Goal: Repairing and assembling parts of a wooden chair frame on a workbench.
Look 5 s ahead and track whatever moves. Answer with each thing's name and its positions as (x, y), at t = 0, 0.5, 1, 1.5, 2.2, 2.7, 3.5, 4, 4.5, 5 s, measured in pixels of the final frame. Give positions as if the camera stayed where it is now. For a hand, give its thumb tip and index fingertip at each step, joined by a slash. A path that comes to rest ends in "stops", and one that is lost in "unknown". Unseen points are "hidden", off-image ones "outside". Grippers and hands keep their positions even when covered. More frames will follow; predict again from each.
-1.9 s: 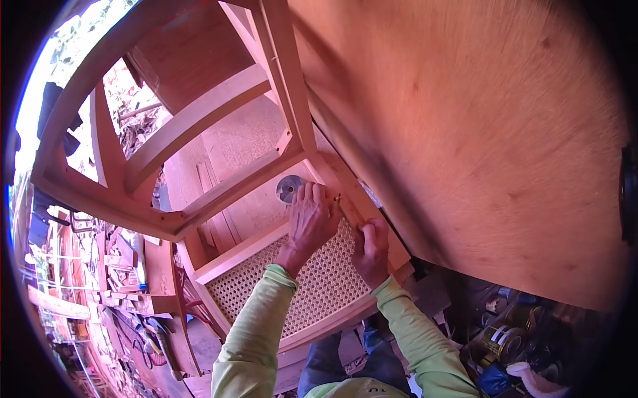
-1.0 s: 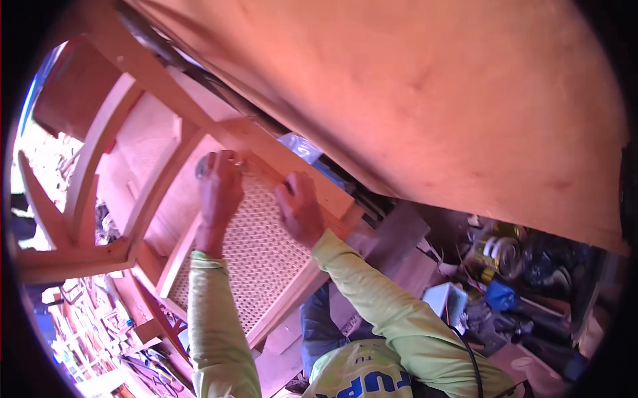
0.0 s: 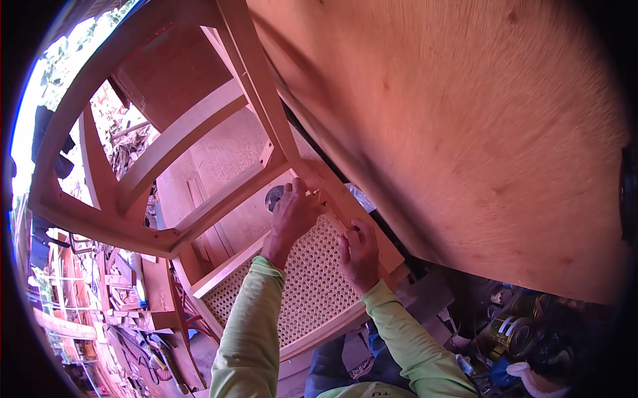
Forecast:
small orange pencil: (312, 193) (322, 211) (318, 219) (313, 228) (312, 234) (314, 238) (316, 240) (315, 241) (312, 244) (312, 245)
left hand: (322, 210)/(313, 194) (324, 216)/(314, 200) (319, 220)/(312, 207) (307, 228)/(307, 211) (305, 231)/(313, 216) stops
right hand: (340, 237)/(346, 237) (342, 231)/(345, 222) (351, 230)/(351, 219) (344, 232)/(344, 218) (342, 237)/(343, 219) (342, 234)/(343, 222) (343, 234)/(346, 224) (339, 232)/(344, 221) (340, 240)/(339, 220) (339, 237)/(338, 220)

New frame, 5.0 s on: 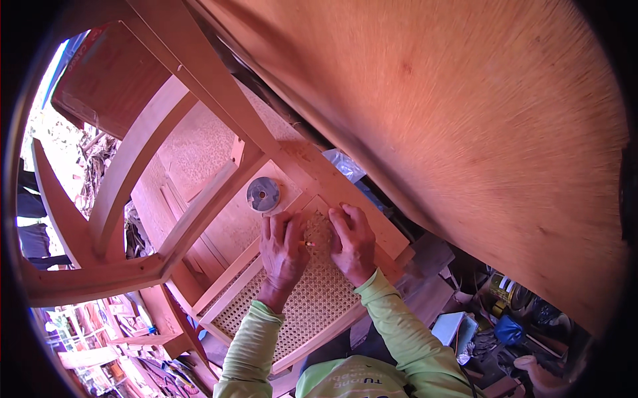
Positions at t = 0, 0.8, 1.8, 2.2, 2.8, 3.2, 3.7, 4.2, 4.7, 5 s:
short mitred wooden trim strip: (355, 233) (354, 234) (356, 237) (359, 232) (360, 228) (357, 234) (359, 232) (376, 221) (370, 216) (372, 212)
small orange pencil: (308, 244) (310, 247) (303, 243) (315, 241) (324, 243) (316, 248) (316, 243) (338, 227) (292, 260) (265, 279)
left hand: (301, 226)/(301, 216) (297, 237)/(301, 217) (300, 224)/(301, 215) (303, 225)/(301, 213) (309, 235)/(310, 215) (306, 239)/(305, 216) (305, 226)/(306, 213) (329, 225)/(322, 207) (261, 273)/(249, 260) (256, 275)/(245, 265)
right hand: (336, 228)/(333, 210) (334, 225)/(334, 209) (333, 223)/(334, 210) (337, 221)/(340, 208) (340, 218)/(340, 205) (336, 221)/(333, 207) (337, 219)/(336, 206) (352, 210)/(352, 196) (348, 203)/(346, 191) (351, 198)/(350, 187)

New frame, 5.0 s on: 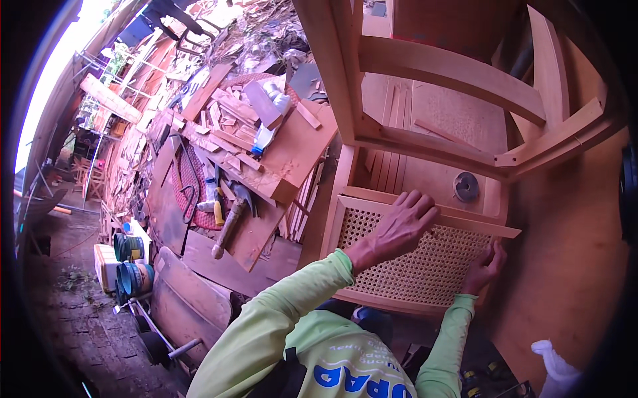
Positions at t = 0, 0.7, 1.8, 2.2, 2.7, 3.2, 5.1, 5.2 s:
long mitred wooden trim strip: (437, 218) (432, 214) (431, 217) (429, 218) (427, 219) (427, 213) (424, 204) (426, 205)
short mitred wooden trim strip: (489, 267) (491, 265) (492, 267) (493, 269) (491, 269) (480, 272) (476, 268) (476, 268)
small orange pencil: (431, 234) hidden (431, 234) (427, 235) (424, 237) (402, 227) (394, 209) (395, 211)
left hand: (425, 225)/(433, 213) (423, 220)/(431, 207) (423, 223)/(429, 212) (420, 226)/(426, 215) (417, 226)/(424, 215) (402, 217)/(417, 210) (399, 208)/(410, 197) (400, 210)/(411, 197)
right hand: (490, 247)/(496, 241) (490, 247)/(496, 241) (492, 248)/(498, 243) (492, 249)/(498, 243) (491, 248)/(497, 242) (484, 246)/(492, 241) (476, 239)/(485, 235) (476, 239)/(486, 235)

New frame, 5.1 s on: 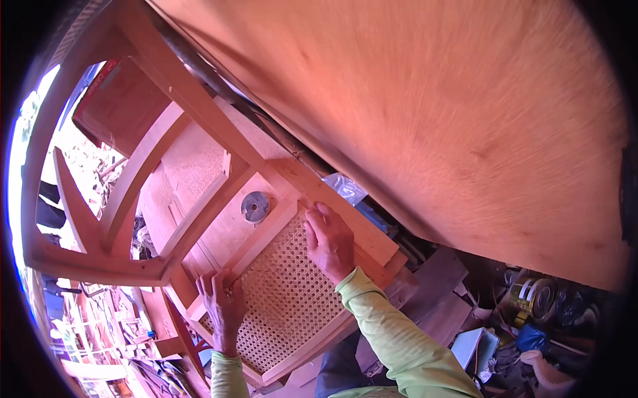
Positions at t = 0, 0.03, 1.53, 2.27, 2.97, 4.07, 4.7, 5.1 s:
long mitred wooden trim strip: (245, 260) (246, 259) (240, 267) (239, 268) (245, 268) (242, 267) (236, 271) (237, 271)
short mitred wooden trim strip: (342, 240) (343, 239) (342, 242) (342, 241) (353, 230) (346, 239) (341, 245) (341, 245)
small orange pencil: (228, 291) (229, 291) (272, 260) (273, 257) hidden (280, 256) (271, 261) (272, 262)
left hand: (234, 284)/(224, 271) (235, 284)/(224, 271) (264, 254)/(272, 232) (267, 253)/(273, 232) (284, 246)/(280, 234) (274, 251)/(277, 230) (263, 257)/(274, 227) (261, 258)/(272, 228)
right hand: (308, 225)/(308, 214) (308, 225)/(308, 213) (310, 226)/(309, 215) (311, 225)/(310, 214) (326, 213)/(325, 202) (319, 221)/(318, 208) (311, 228)/(311, 218) (311, 228)/(312, 218)

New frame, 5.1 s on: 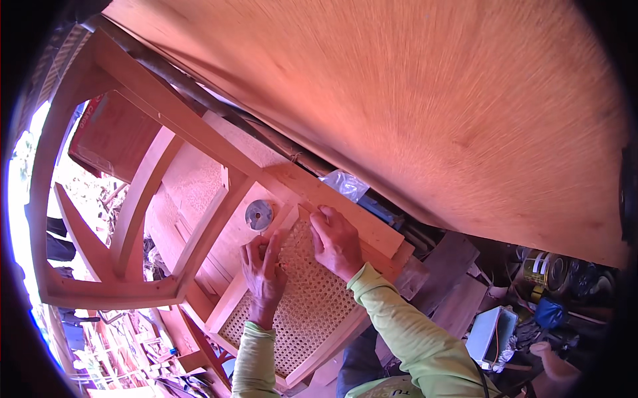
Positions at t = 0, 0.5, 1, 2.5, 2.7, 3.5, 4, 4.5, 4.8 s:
long mitred wooden trim strip: (248, 279) (249, 278) (252, 276) (267, 277) (267, 276) (260, 277) (254, 275) stops
small orange pencil: (281, 266) (282, 264) (287, 264) (294, 279) (294, 279) (287, 276) (280, 260) stops
left hand: (270, 263)/(277, 233) (272, 261)/(277, 232) (279, 262)/(283, 233) (287, 275)/(286, 245) (287, 274)/(286, 246) (281, 273)/(281, 240) (277, 251)/(275, 232) stops
right hand: (316, 228)/(315, 219) (315, 229)/(313, 217) (323, 227)/(319, 215) (328, 237)/(323, 220) (329, 238)/(323, 220) (323, 233)/(320, 218) (318, 225)/(318, 213) (314, 226)/(315, 218) (313, 226)/(316, 220)

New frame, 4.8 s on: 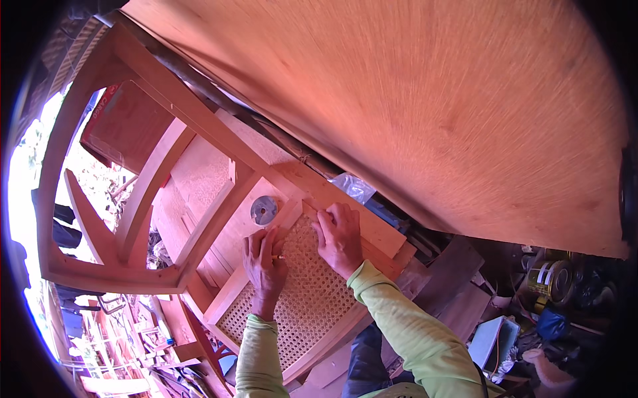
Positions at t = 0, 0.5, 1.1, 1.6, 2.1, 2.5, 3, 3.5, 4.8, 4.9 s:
short mitred wooden trim strip: (350, 238) (349, 238) (345, 236) (347, 234) (349, 231) (351, 230) (353, 230) (346, 226) stops
small orange pencil: (279, 258) (276, 259) (268, 255) (270, 254) (276, 251) (277, 248) (278, 245) (333, 298) (375, 310) (376, 310)
left hand: (276, 244)/(275, 228) (274, 247)/(273, 230) (270, 247)/(270, 230) (273, 240)/(272, 227) (278, 240)/(273, 227) (274, 242)/(273, 227) (278, 241)/(272, 227) (328, 279)/(322, 264) (366, 307)/(368, 286) (371, 307)/(368, 285)
right hand: (316, 224)/(319, 218) (313, 225)/(319, 221) (311, 226)/(317, 221) (312, 222)/(320, 217) (323, 221)/(316, 203) (324, 220)/(316, 205) (326, 223)/(326, 213) (320, 218)/(321, 204) stops

